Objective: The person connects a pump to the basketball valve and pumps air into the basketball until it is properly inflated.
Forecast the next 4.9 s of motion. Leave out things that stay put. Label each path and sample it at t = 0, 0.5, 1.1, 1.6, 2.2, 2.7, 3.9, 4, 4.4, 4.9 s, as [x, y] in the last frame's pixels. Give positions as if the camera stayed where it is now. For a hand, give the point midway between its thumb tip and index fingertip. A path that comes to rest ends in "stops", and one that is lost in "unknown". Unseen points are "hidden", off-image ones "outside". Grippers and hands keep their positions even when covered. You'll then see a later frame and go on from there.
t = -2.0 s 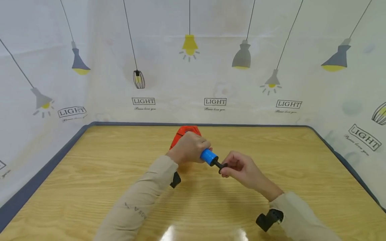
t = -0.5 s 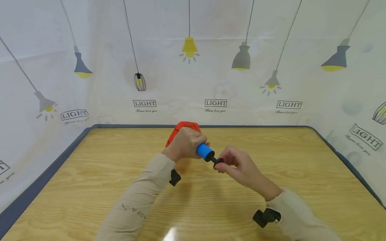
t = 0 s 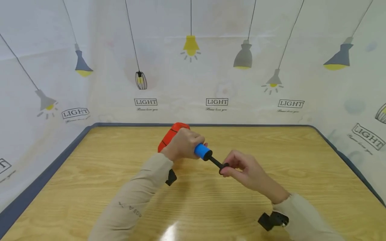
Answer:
small orange basketball: [174, 139] [170, 136] [168, 139] [181, 138] [165, 138] [171, 142] [159, 138] [162, 137] [163, 138] [170, 143]
blue and black hand pump: [201, 151] [194, 147] [197, 153] [198, 151] [196, 152] [204, 156] [193, 148] [195, 146] [197, 149] [196, 152]
left hand: [201, 144] [196, 142] [198, 146] [201, 144] [198, 144] [203, 148] [194, 140] [196, 140] [197, 141] [199, 145]
right hand: [222, 168] [230, 178] [219, 170] [214, 164] [227, 177] [221, 171] [225, 169] [218, 163] [219, 164] [216, 168]

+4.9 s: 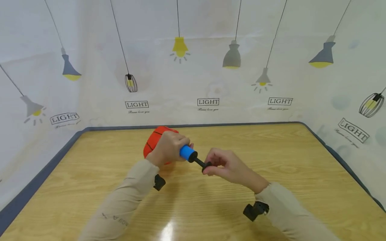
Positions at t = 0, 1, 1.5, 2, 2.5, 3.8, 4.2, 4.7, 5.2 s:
small orange basketball: [160, 144] [163, 143] [153, 140] [160, 143] [168, 144] [162, 146] [163, 144] [166, 144] [173, 146]
right hand: [206, 167] [198, 166] [211, 182] [204, 168] [209, 165] [214, 166] [208, 161] [221, 173] [206, 163]

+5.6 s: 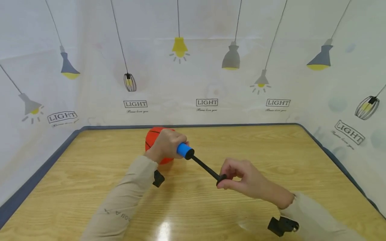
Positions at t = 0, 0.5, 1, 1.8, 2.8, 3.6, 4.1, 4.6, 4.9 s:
small orange basketball: [162, 145] [165, 146] [170, 147] [168, 143] [164, 144] [160, 143] [164, 140] [149, 143] [163, 143]
blue and black hand pump: [183, 150] [190, 153] [191, 154] [191, 147] [189, 155] [188, 153] [189, 151] [175, 149] [186, 155]
left hand: [187, 144] [191, 146] [194, 147] [193, 141] [192, 147] [189, 144] [192, 144] [179, 143] [190, 147]
right hand: [218, 177] [208, 166] [209, 166] [207, 156] [206, 169] [206, 167] [206, 162] [216, 176] [204, 166]

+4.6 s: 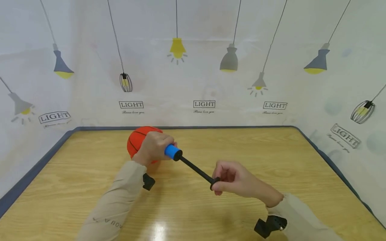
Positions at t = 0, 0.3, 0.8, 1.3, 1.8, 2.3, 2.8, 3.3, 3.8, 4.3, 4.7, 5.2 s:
small orange basketball: [145, 145] [160, 145] [149, 146] [153, 148] [162, 145] [150, 142] [155, 144] [164, 147] [149, 144] [158, 146] [150, 143] [147, 144]
blue and black hand pump: [172, 151] [183, 157] [176, 154] [185, 162] [185, 158] [180, 154] [185, 158] [188, 159] [176, 153] [186, 159] [180, 154] [174, 153]
left hand: [176, 145] [187, 149] [180, 147] [186, 155] [189, 151] [184, 149] [186, 150] [190, 152] [180, 148] [188, 150] [184, 149] [180, 146]
right hand: [214, 180] [201, 169] [215, 180] [206, 179] [202, 171] [218, 184] [205, 175] [203, 170] [215, 182] [206, 176] [206, 175] [212, 181]

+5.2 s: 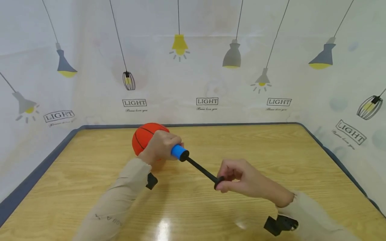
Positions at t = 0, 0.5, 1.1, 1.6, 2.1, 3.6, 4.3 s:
small orange basketball: [151, 142] [157, 141] [164, 142] [153, 139] [153, 142] [155, 142] [157, 141]
blue and black hand pump: [178, 151] [189, 157] [190, 158] [185, 153] [182, 154] [181, 152] [184, 152]
left hand: [184, 145] [191, 148] [192, 151] [189, 148] [186, 148] [185, 147] [188, 147]
right hand: [216, 179] [206, 172] [205, 169] [215, 177] [220, 182] stops

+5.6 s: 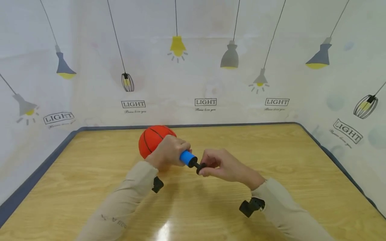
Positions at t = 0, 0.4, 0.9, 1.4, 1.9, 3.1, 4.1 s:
small orange basketball: [158, 144] [149, 143] [153, 149] [164, 152] [156, 142] [162, 143] [160, 144]
blue and black hand pump: [186, 157] [182, 156] [184, 158] [187, 162] [180, 154] [189, 155] [194, 161]
right hand: [202, 169] [217, 180] [207, 173] [205, 173] [222, 184] [206, 166] [206, 161]

